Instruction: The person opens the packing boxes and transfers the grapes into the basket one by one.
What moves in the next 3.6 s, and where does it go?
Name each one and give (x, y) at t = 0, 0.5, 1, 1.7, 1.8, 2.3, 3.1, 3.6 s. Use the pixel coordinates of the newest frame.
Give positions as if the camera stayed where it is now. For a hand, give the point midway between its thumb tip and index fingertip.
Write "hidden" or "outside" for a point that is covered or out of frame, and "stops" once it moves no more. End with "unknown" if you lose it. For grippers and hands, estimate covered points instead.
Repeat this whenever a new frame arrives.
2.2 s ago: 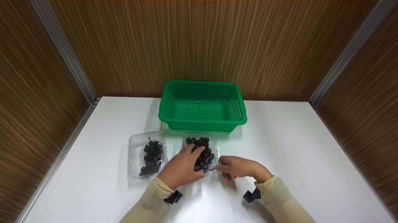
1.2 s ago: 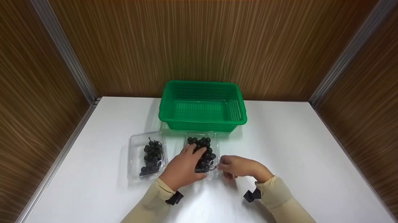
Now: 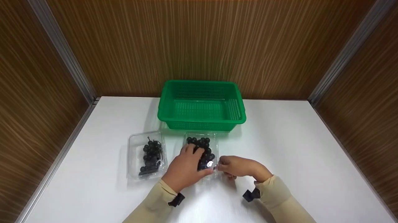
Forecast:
left hand: (212, 158) (211, 158) (211, 158) (203, 157) (202, 156) (206, 149) (205, 145) (186, 138)

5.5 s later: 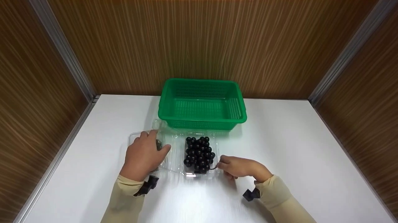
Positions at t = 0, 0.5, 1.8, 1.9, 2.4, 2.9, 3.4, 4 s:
left hand: (166, 137) (161, 137) (194, 158) (194, 158) (194, 158) (196, 160) (197, 161) (197, 163)
right hand: (223, 166) (224, 166) (215, 155) (214, 154) (211, 155) (211, 157) stops

